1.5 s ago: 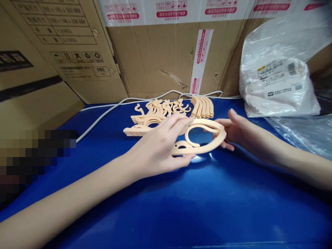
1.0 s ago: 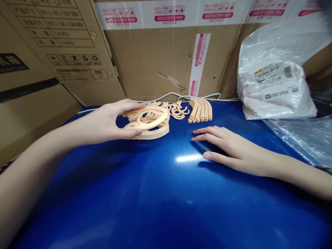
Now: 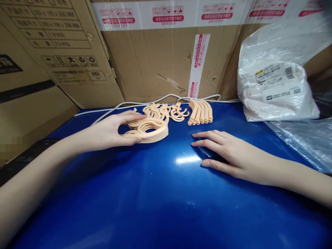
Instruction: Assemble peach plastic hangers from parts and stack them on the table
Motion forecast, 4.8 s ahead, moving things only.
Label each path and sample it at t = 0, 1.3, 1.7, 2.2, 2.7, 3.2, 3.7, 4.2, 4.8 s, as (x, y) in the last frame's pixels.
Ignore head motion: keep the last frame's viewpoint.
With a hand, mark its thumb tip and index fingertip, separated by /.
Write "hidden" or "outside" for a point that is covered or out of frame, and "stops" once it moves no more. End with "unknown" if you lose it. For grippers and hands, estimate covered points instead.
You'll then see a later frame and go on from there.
left hand: (143, 140)/(146, 116) (146, 139)/(147, 116) (145, 140)/(146, 115) (129, 142)/(133, 109) (132, 141)/(134, 110) (131, 141)/(134, 109) (131, 139)/(134, 108) (134, 122)/(134, 113) (128, 115)/(130, 111)

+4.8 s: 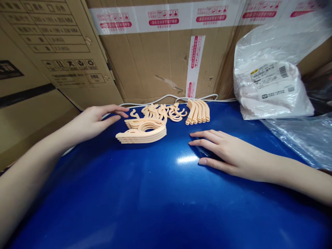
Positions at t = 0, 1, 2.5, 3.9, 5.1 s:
curved peach hanger arm: hidden hidden hidden (184, 159) (188, 165)
left hand: (127, 116)/(129, 112) (185, 183)/(192, 155) (182, 182)/(186, 157) (173, 158)/(173, 152) (175, 170)/(172, 163)
right hand: (201, 163)/(190, 146) (200, 162)/(188, 146) (204, 110)/(204, 107) (198, 165)/(183, 155) (200, 169)/(187, 158)

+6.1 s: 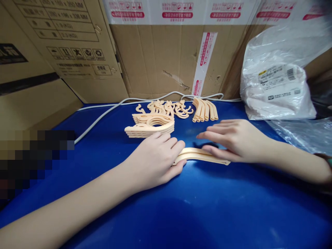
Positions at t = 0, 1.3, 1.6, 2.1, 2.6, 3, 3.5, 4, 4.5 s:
curved peach hanger arm: (200, 158) (201, 158) (201, 158) (202, 159) (210, 150) (214, 150) (185, 171) (184, 172) (179, 171)
curved peach hanger arm: (199, 151) (199, 152) (199, 153) (201, 155) (212, 146) (216, 142) (207, 135) stops
peach plastic hanger hook: hidden (179, 113) (179, 113) (191, 106) (222, 115) (228, 118) (214, 140) (215, 140) (219, 132)
left hand: (186, 160)/(178, 155) (186, 161)/(179, 156) (186, 161)/(179, 156) (188, 162)/(180, 157) (196, 150)/(189, 146) (195, 145)/(192, 143) (182, 146)/(186, 145) (196, 160)/(186, 158) (189, 160)/(187, 160)
right hand: (203, 149)/(199, 142) (180, 113)/(177, 112) (181, 111)/(176, 111) (190, 109)/(180, 105) (223, 117)/(217, 118) (229, 112)/(223, 121) (212, 134)/(210, 147) (211, 133)/(207, 144) (210, 131)/(218, 140)

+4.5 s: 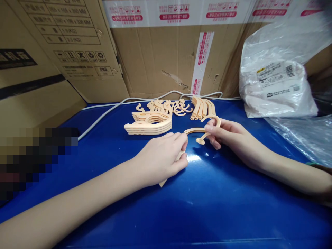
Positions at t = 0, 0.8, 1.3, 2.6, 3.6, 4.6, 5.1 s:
curved peach hanger arm: (174, 165) (179, 152) (181, 151) (174, 146) (174, 146) (171, 149) (171, 150)
peach plastic hanger hook: (213, 127) (212, 121) (212, 121) (208, 122) (207, 125) (208, 126) (209, 128)
left hand: (184, 154)/(182, 154) (178, 154)/(185, 146) (177, 155)/(186, 145) (193, 144)/(189, 146) (195, 147)/(188, 150) (192, 148)/(187, 148) (194, 151)/(188, 152)
right hand: (204, 126)/(212, 135) (205, 126)/(203, 127) (206, 126)/(204, 122) (206, 129)/(201, 112) (205, 132)/(199, 116) (206, 132)/(200, 116) (206, 135)/(201, 117)

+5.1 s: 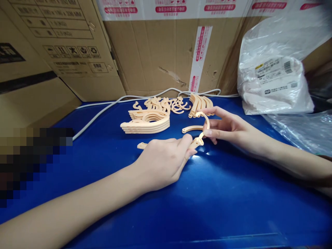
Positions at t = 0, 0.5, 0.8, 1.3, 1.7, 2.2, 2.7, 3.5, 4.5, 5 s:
curved peach hanger arm: (169, 149) (167, 149) (168, 150) (168, 153) (168, 153) (168, 153) (164, 152) (166, 157) (165, 161) (166, 166)
curved peach hanger arm: (199, 127) (199, 127) (199, 127) (199, 127) (199, 127) (199, 127) (199, 127) (204, 134) (205, 144) (207, 147)
peach plastic hanger hook: (207, 126) (209, 125) (208, 126) (207, 130) (206, 132) (205, 133) (199, 126) (184, 118) (189, 122) (194, 124)
left hand: (192, 149)/(186, 150) (190, 150)/(181, 151) (192, 151)/(180, 153) (193, 156)/(186, 149) (194, 156)/(188, 148) (194, 156)/(188, 148) (192, 145)/(188, 148) (191, 132)/(188, 140) (192, 135)/(199, 137) (195, 142)/(202, 144)
right hand: (204, 133)/(199, 115) (205, 131)/(199, 113) (205, 132)/(195, 112) (205, 132)/(193, 117) (204, 133)/(192, 120) (203, 136)/(190, 121) (209, 121)/(200, 110) (200, 134)/(198, 137) (197, 150)/(206, 154) (200, 152)/(204, 153)

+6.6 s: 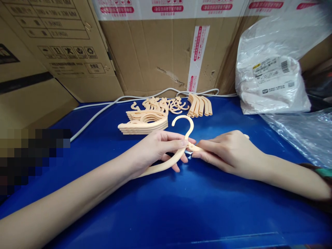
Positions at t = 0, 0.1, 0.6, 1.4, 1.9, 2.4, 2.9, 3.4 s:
curved peach hanger arm: (162, 167) (162, 167) (161, 168) (159, 158) (155, 155) (155, 154) (156, 153) (159, 153)
curved peach hanger arm: (206, 149) (207, 149) (207, 150) (209, 148) (207, 135) (205, 129) (199, 129) (195, 129)
peach plastic hanger hook: (189, 124) (190, 124) (189, 126) (194, 130) (197, 129) (198, 130) (196, 130) (191, 131)
left hand: (192, 143)/(200, 145) (192, 143)/(200, 145) (193, 144)/(200, 144) (191, 149)/(183, 163) (185, 154)/(179, 154) (185, 154)/(177, 155) (185, 153)/(178, 156) (186, 156)/(180, 154)
right hand: (196, 155)/(202, 156) (196, 154)/(203, 156) (194, 153)/(205, 159) (194, 155)/(207, 155) (192, 152)/(201, 135) (193, 149)/(193, 118) (194, 150)/(195, 127) (195, 151)/(191, 142)

